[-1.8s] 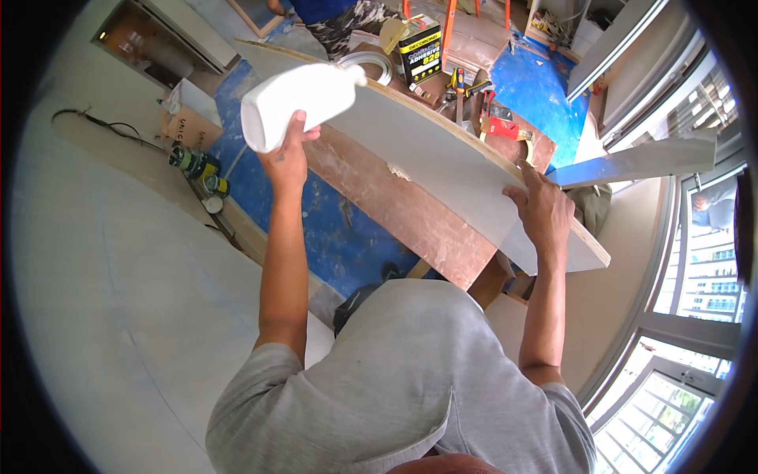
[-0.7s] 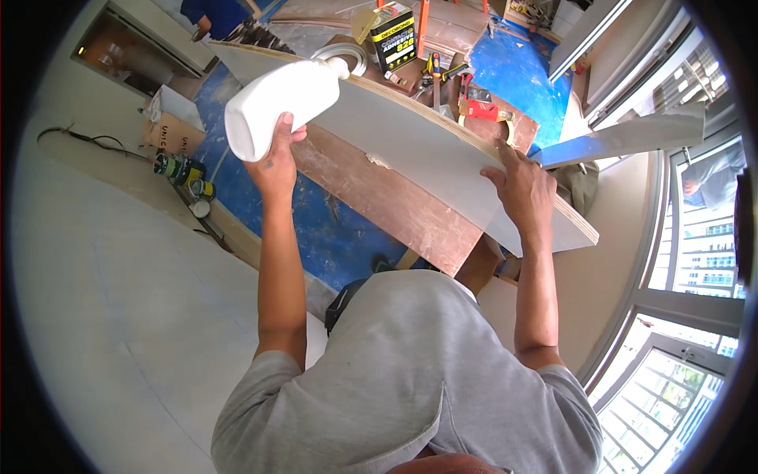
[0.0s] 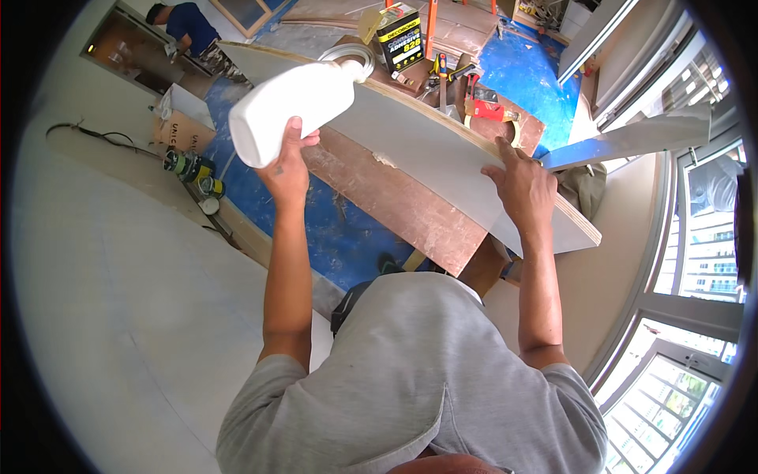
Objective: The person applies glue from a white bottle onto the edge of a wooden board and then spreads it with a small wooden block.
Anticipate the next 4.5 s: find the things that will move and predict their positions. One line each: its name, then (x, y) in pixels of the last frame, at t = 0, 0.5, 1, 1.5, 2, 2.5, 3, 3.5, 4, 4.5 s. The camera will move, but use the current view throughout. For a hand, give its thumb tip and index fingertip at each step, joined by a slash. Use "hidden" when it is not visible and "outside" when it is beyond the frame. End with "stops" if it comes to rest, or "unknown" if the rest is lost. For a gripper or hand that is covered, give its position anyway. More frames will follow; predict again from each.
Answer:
white plastic glue bottle: (294, 108) (320, 117) (318, 107) (301, 108) (324, 124) (322, 120) (342, 121) (347, 124) (335, 124) (337, 130)
long grey-faced plywood board: (413, 137) (418, 139) (422, 140) (423, 140) (425, 141) (427, 144) (436, 150) (438, 152) (436, 153) (432, 154)
left hand: (301, 118)/(289, 106) (316, 121)/(304, 109) (318, 114)/(306, 102) (307, 121)/(294, 108) (321, 129)/(309, 116) (329, 134)/(313, 120) (340, 136)/(327, 119) (346, 135)/(332, 119) (337, 139)/(321, 123) (344, 148)/(334, 135)

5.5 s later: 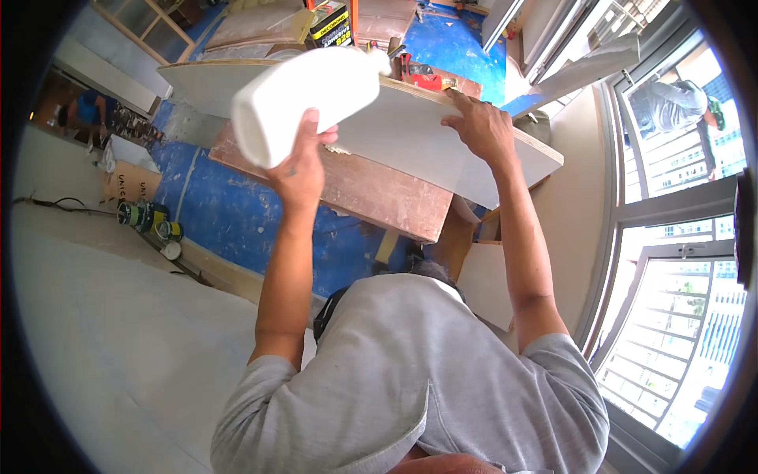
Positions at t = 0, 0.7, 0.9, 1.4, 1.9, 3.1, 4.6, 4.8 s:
white plastic glue bottle: (308, 100) (321, 104) (301, 104) (335, 116) (329, 129) (376, 147) (458, 193) (435, 181)
long grey-faced plywood board: (379, 121) (375, 122) (377, 122) (389, 130) (403, 133) (424, 151) (439, 154) (444, 153)
left hand: (316, 111)/(309, 100) (325, 116)/(311, 102) (315, 118)/(301, 106) (335, 129)/(315, 112) (338, 145)/(319, 130) (377, 162)/(351, 144) (457, 206)/(446, 188) (449, 202)/(420, 179)
right hand: (447, 121)/(455, 95) (447, 122)/(459, 105) (443, 125)/(454, 105) (468, 141)/(472, 121) (515, 172)/(523, 149) (517, 181)/(519, 166) stops

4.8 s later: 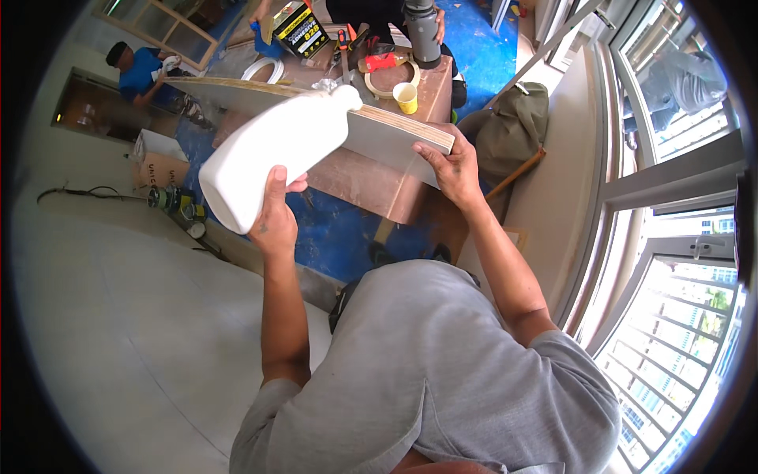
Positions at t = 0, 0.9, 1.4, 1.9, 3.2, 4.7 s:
white plastic glue bottle: (276, 152) (335, 168) (351, 169) (361, 176) (331, 177) (329, 170)
long grey-faced plywood board: (324, 126) (325, 114) (323, 115) (326, 119) (319, 118) (316, 112)
left hand: (283, 168)/(271, 152) (335, 186)/(325, 165) (349, 185)/(344, 168) (356, 190)/(351, 168) (327, 194)/(312, 165) (331, 190)/(320, 167)

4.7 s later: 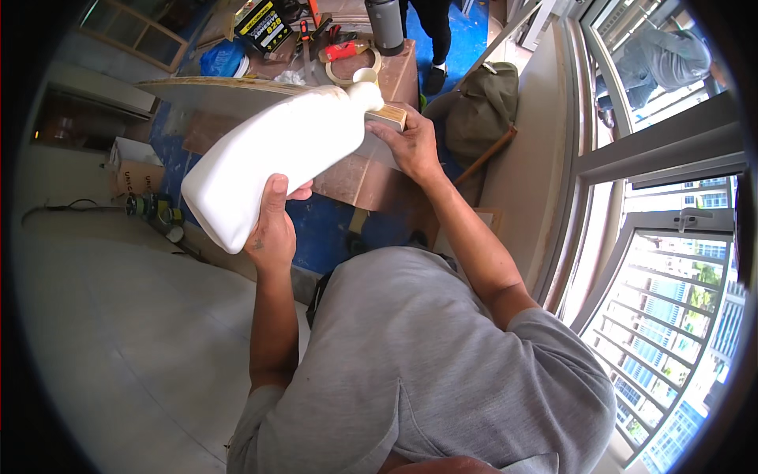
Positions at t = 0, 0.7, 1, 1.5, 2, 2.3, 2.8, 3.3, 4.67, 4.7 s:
white plastic glue bottle: (276, 158) (284, 161) (277, 159) (267, 163) (265, 167) (252, 161) (255, 160) (261, 159) (222, 144) (216, 145)
long grey-faced plywood board: (268, 103) (271, 103) (268, 101) (263, 102) (264, 102) (262, 96) (265, 94) (269, 94) (301, 119) (297, 119)
left hand: (278, 177)/(269, 155) (279, 172)/(273, 156) (272, 171)/(272, 161) (262, 172)/(262, 160) (257, 177)/(256, 164) (256, 174)/(258, 163) (252, 168)/(248, 157) (258, 165)/(257, 154) (236, 158)/(239, 150) (229, 158)/(231, 150)

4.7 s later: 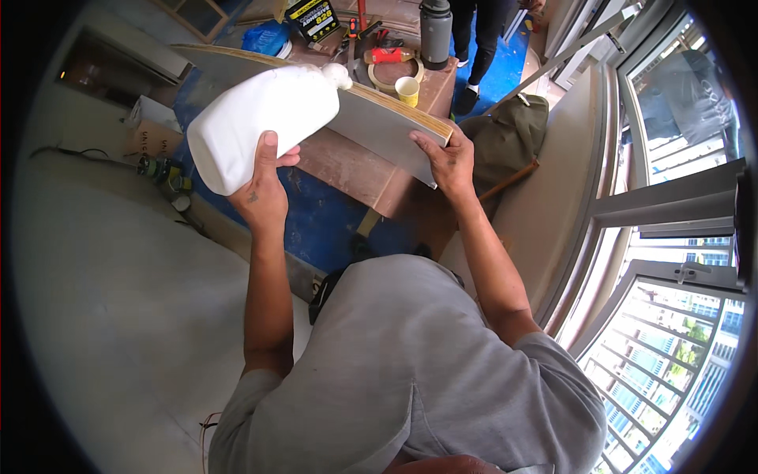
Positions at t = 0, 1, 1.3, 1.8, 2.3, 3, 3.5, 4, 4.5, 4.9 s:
white plastic glue bottle: (265, 120) (291, 134) (288, 134) (272, 127) (293, 137) (302, 125) (298, 123) (266, 102) (262, 109) (262, 108)
left hand: (277, 136)/(278, 128) (289, 141)/(285, 130) (285, 140)/(285, 133) (277, 138)/(279, 131) (290, 146)/(290, 135) (303, 133)/(300, 122) (301, 134)/(293, 120) (274, 115)/(263, 105) (264, 118)/(256, 108) (268, 119)/(258, 109)

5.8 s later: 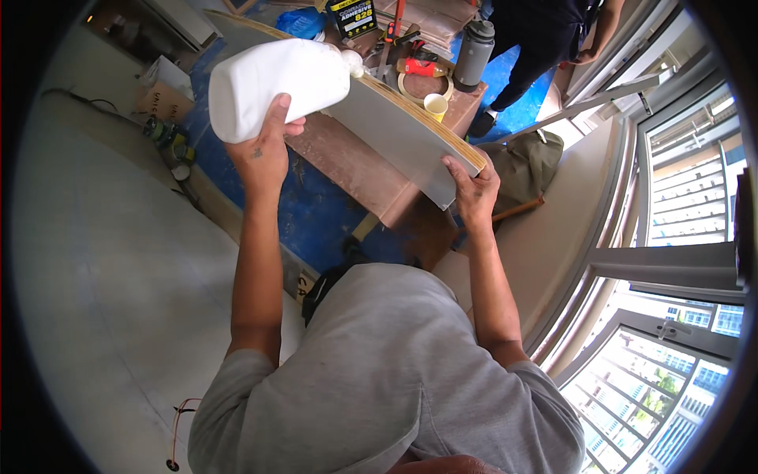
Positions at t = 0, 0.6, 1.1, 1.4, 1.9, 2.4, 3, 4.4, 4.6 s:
white plastic glue bottle: (282, 85) (296, 83) (295, 76) (306, 79) (263, 75) (263, 76) (277, 83) (284, 77) (279, 69)
left hand: (289, 99)/(281, 90) (297, 90)/(288, 78) (300, 86)/(293, 77) (307, 88)/(300, 75) (261, 82)/(256, 71) (268, 86)/(263, 78) (276, 91)/(271, 81) (286, 85)/(281, 77) (287, 82)/(281, 74)

